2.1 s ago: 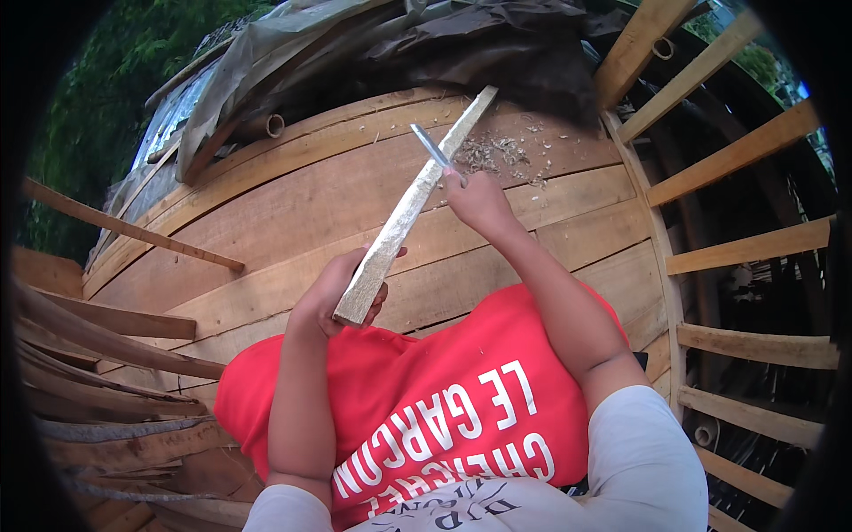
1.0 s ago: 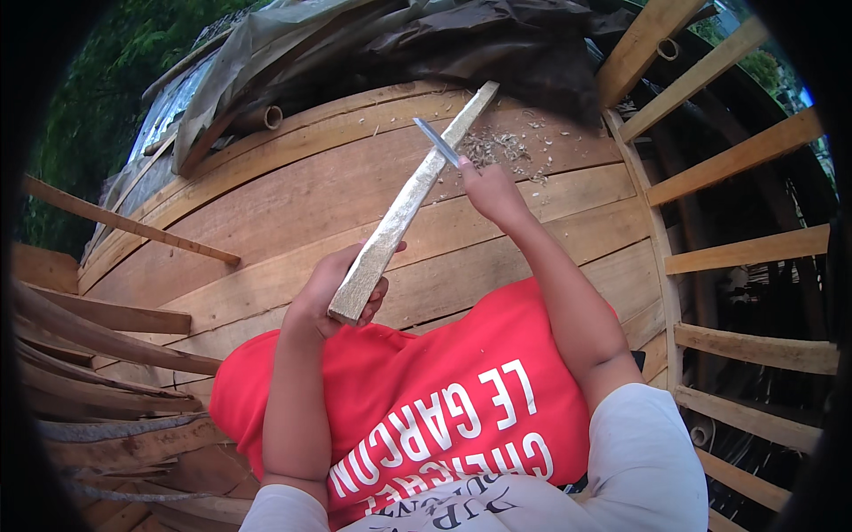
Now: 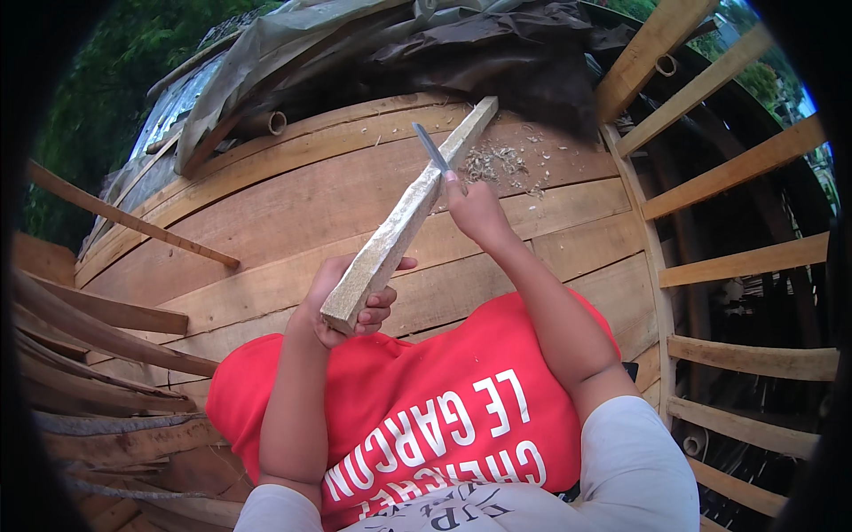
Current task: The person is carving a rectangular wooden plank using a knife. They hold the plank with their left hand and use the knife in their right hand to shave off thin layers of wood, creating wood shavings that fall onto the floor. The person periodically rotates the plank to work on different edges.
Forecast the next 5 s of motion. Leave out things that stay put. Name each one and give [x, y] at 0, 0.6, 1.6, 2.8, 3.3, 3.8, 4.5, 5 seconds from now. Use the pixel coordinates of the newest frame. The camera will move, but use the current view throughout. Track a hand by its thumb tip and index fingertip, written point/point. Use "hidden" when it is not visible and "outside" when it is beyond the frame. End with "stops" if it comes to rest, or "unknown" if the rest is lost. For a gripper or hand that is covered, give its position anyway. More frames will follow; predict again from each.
steel-bladed knife: [435, 154] [457, 149] [432, 156] [433, 159] [497, 115] [521, 119] [436, 158] [433, 157]
right hand: [452, 173]/[464, 208] [458, 170]/[466, 208] [457, 171]/[461, 204] [450, 173]/[472, 208] [502, 137]/[511, 181] [514, 152]/[514, 159] [454, 170]/[473, 211] [456, 173]/[466, 209]

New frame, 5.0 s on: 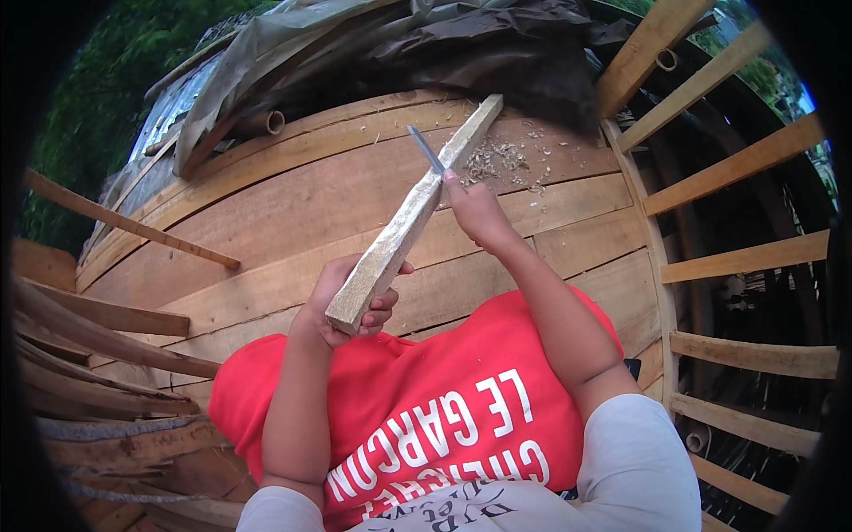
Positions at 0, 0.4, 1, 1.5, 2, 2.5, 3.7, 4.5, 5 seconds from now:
steel-bladed knife: [430, 154] [438, 150] [443, 147] [443, 147] [427, 158] [479, 119] [426, 153] [360, 261] [368, 261]
right hand: [453, 170]/[464, 206] [459, 164]/[470, 203] [455, 160]/[468, 201] [455, 164]/[463, 205] [436, 171]/[472, 206] [480, 142]/[495, 178] [437, 172]/[467, 210] [407, 247]/[425, 276] [416, 235]/[429, 252]

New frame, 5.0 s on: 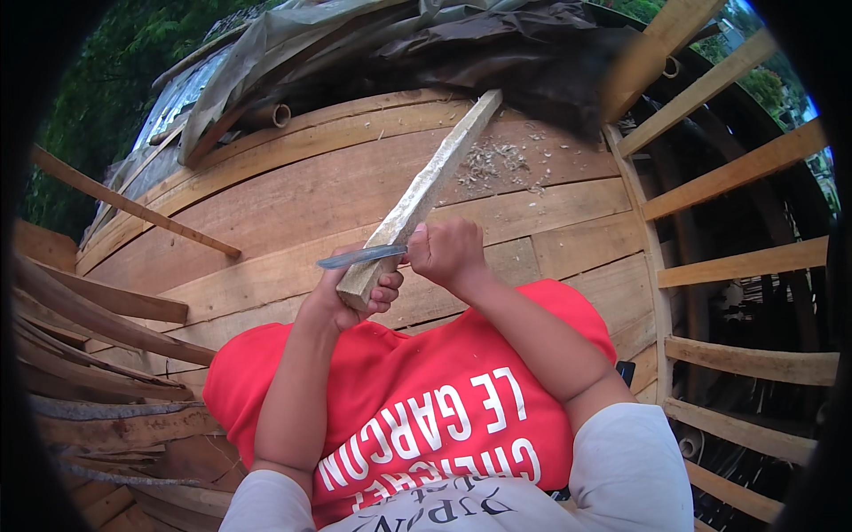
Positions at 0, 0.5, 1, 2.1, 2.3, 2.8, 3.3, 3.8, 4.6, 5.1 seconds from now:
long pale wooden plank: [425, 188] [424, 179] [424, 188] [424, 209] [425, 204] [423, 198] [431, 200] [375, 186] [375, 175] [380, 170]
steel-bladed knife: [369, 254] [399, 194] [365, 229] [411, 174] [387, 221] [395, 199] [464, 153] [481, 158] [474, 164] [469, 168]
left hand: [372, 242]/[403, 258] [381, 238]/[403, 253] [383, 242]/[404, 258] [383, 265]/[404, 284] [381, 264]/[400, 280] [377, 260]/[397, 277] [380, 257]/[397, 280] [319, 248]/[342, 272] [337, 244]/[342, 272] [333, 239]/[343, 265]
right hand: [417, 230]/[429, 248] [446, 193]/[452, 209] [425, 213]/[436, 229] [458, 189]/[460, 208] [436, 212]/[445, 228] [446, 193]/[451, 206] [487, 172]/[482, 193] [501, 177]/[495, 203] [486, 181]/[488, 209] [487, 183]/[486, 213]

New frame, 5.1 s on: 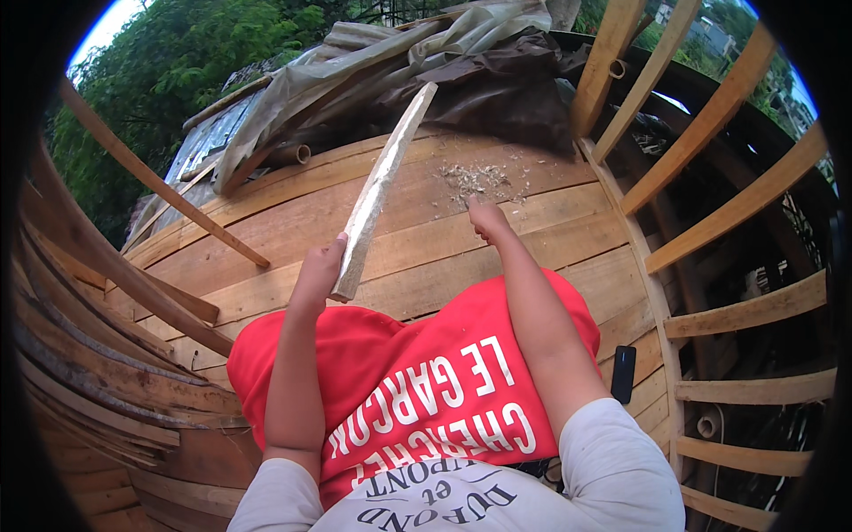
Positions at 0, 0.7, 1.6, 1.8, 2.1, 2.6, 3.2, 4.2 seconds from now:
long pale wooden plank: [378, 184] [378, 182] [384, 189] [376, 192] [374, 190] [384, 194] [383, 197] [393, 193]
steel-bladed knife: [455, 186] [364, 211] [381, 215] [351, 251] [355, 232] [380, 238] [369, 243] [378, 203]
left hand: [344, 235]/[353, 259] [353, 231]/[382, 233] [372, 238]/[388, 247] [365, 238]/[381, 250] [359, 238]/[377, 250] [366, 245]/[384, 258] [364, 247]/[383, 262] [371, 246]/[388, 262]
right hand: [472, 197]/[474, 223] [392, 225]/[399, 236] [411, 204]/[420, 221] [396, 221]/[407, 240] [395, 221]/[406, 242] [403, 214]/[414, 234] [402, 219]/[415, 237] [410, 201]/[421, 221]

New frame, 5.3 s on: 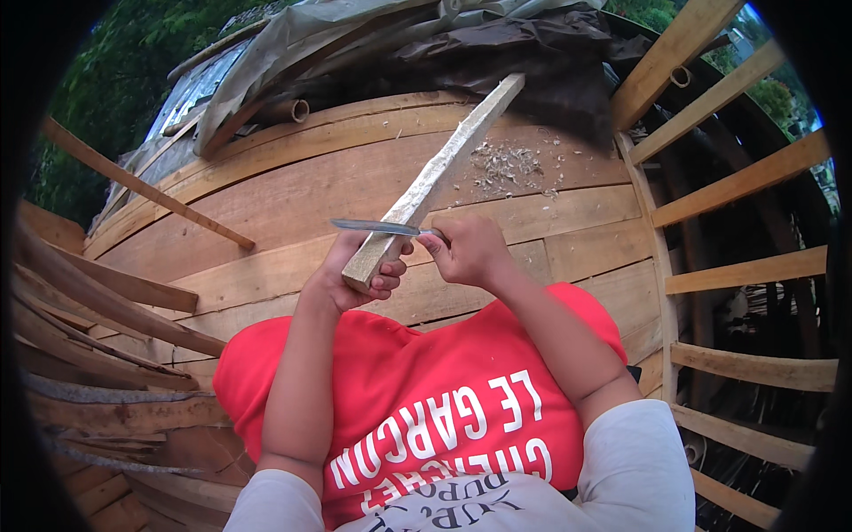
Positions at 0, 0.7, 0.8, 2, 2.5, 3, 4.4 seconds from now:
long pale wooden plank: [431, 177] [443, 178] [438, 178] [447, 182] [442, 181] [455, 181] [457, 183]
steel-bladed knife: [386, 227] [402, 205] [379, 220] [426, 179] [413, 204] [460, 163] [453, 173]
left hand: [385, 229]/[407, 249] [396, 235]/[414, 253] [392, 236]/[410, 253] [402, 239]/[420, 259] [399, 236]/[418, 253] [408, 240]/[426, 258] [412, 244]/[431, 263]
right hand: [426, 232]/[446, 243] [426, 221]/[448, 228] [412, 237]/[435, 246] [471, 179]/[477, 201] [464, 183]/[471, 201] [483, 171]/[487, 190] [484, 170]/[490, 195]

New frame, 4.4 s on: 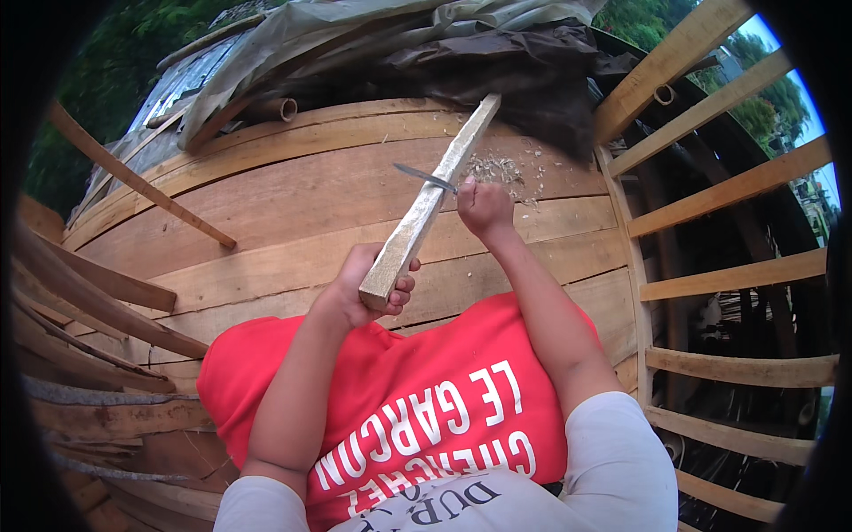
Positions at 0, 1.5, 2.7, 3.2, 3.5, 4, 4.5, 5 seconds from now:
long pale wooden plank: [435, 188] [410, 190] [409, 192] [425, 191] [411, 190] [422, 191] [425, 186] [413, 187]
steel-bladed knife: [430, 178] [376, 212] [378, 202] [432, 168] [381, 196] [402, 201] [410, 182] [401, 176]
left hand: [391, 246]/[409, 265] [371, 244]/[387, 263] [371, 244]/[388, 263] [383, 246]/[401, 265] [373, 245]/[390, 263] stops
right hand: [460, 176]/[464, 201] [428, 199]/[436, 221] [428, 199]/[434, 225] [456, 182]/[460, 208] [424, 195]/[432, 221] [437, 187]/[443, 213] [447, 180]/[449, 208] [439, 188]/[442, 215]

